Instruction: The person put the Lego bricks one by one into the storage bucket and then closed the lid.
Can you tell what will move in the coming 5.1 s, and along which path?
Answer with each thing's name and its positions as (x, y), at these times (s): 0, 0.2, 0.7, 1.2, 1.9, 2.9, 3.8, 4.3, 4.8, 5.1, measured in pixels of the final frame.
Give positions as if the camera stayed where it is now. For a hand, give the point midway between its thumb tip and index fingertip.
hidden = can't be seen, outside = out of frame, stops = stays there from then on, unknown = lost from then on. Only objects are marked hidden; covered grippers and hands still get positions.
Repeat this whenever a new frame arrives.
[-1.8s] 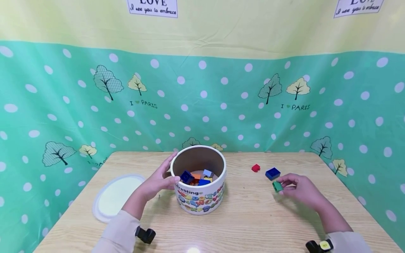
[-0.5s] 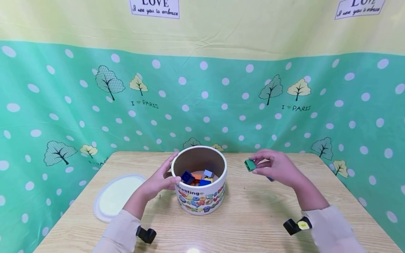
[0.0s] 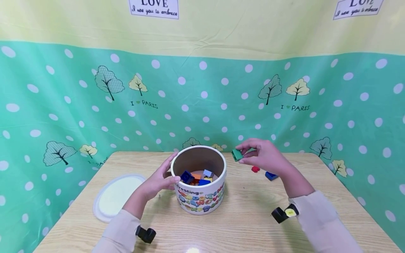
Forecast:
green Lego brick: (237, 155) (231, 151) (214, 145) (199, 172) stops
right hand: (236, 156) (230, 153) (213, 147) (205, 140) (223, 146) (260, 154) (290, 164) (305, 174) (309, 183) (310, 187)

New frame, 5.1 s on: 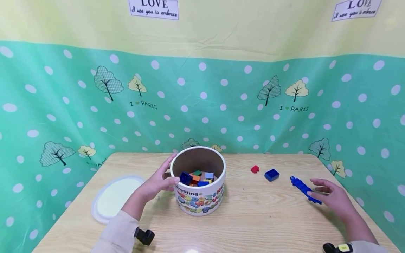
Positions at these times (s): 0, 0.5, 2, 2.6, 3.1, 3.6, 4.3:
long blue Lego piece: (305, 190) (305, 190) (286, 171) (262, 161) (241, 153) (226, 149) (212, 151)
right hand: (309, 187) (308, 195) (291, 179) (266, 167) (246, 161) (230, 155) (215, 154)

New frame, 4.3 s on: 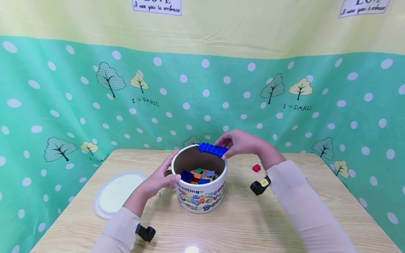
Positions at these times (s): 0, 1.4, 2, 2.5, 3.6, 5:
long blue Lego piece: (213, 150) (209, 173) stops
right hand: (217, 153) (228, 144) (258, 153) (274, 161) (272, 172) (270, 172)

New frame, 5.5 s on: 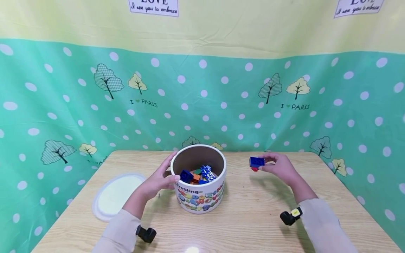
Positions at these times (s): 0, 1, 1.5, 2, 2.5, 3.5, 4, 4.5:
short dark blue Lego brick: (257, 162) (229, 144) (220, 141) (210, 140) (202, 138) (194, 172) stops
right hand: (258, 163) (230, 145) (221, 142) (210, 141) (203, 139) (226, 142) (247, 147) (253, 159)

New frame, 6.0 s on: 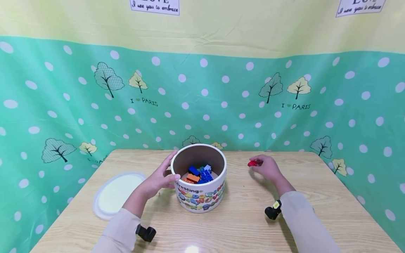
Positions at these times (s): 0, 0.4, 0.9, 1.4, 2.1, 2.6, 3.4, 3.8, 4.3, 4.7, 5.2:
small red Lego brick: (252, 164) (244, 157) (230, 144) (212, 140) (199, 149) (199, 182) stops
right hand: (250, 165) (241, 158) (226, 146) (208, 142) (196, 142) (200, 143) (220, 150) (240, 167) (262, 172) (255, 177) (231, 192)

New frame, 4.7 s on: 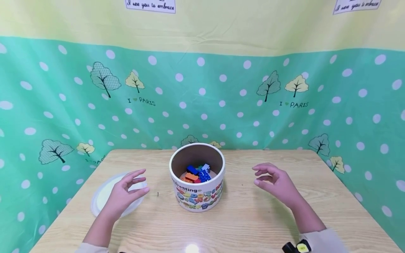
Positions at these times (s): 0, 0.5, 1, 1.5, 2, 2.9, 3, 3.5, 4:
left hand: (143, 180) (122, 186) (103, 192) (88, 201) (86, 198) (93, 202) (94, 202) (93, 204) (82, 201)
right hand: (253, 176) (229, 191) (203, 207) (168, 219) (148, 207) (141, 198) (142, 198) (140, 199) (134, 196)

